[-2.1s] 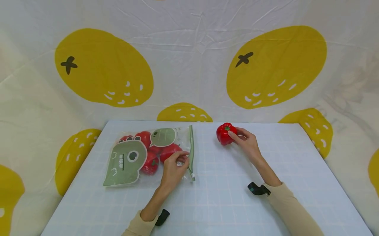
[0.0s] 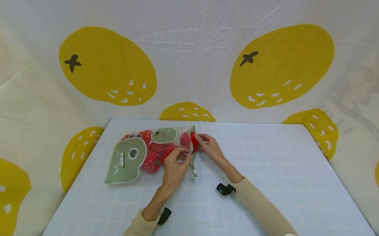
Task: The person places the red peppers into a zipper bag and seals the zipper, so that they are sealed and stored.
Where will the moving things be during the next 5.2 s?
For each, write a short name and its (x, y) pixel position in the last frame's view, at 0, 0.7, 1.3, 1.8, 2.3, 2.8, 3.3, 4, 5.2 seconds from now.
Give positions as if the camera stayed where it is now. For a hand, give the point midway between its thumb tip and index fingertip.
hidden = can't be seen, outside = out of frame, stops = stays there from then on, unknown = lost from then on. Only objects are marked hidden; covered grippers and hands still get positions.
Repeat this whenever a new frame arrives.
red bell pepper: (189, 141) (184, 140) (182, 139) stops
left hand: (190, 155) (190, 156) (191, 156) (191, 157) (192, 157) (190, 165) (192, 175) (196, 187) (198, 184)
right hand: (195, 136) (191, 138) (189, 139) (189, 140) (192, 142) (197, 151) (201, 161) (198, 173) (194, 179)

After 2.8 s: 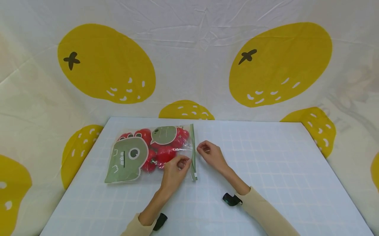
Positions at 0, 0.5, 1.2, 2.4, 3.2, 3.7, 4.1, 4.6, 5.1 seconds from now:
left hand: (190, 163) (192, 173) (196, 185) stops
right hand: (197, 149) (201, 159) (198, 171) (194, 177) (193, 173) (193, 167) (192, 163) (192, 157) (192, 152)

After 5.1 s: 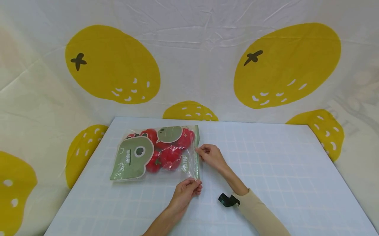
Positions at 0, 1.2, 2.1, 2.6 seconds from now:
right hand: (196, 153) (195, 143) (195, 135) (195, 130)

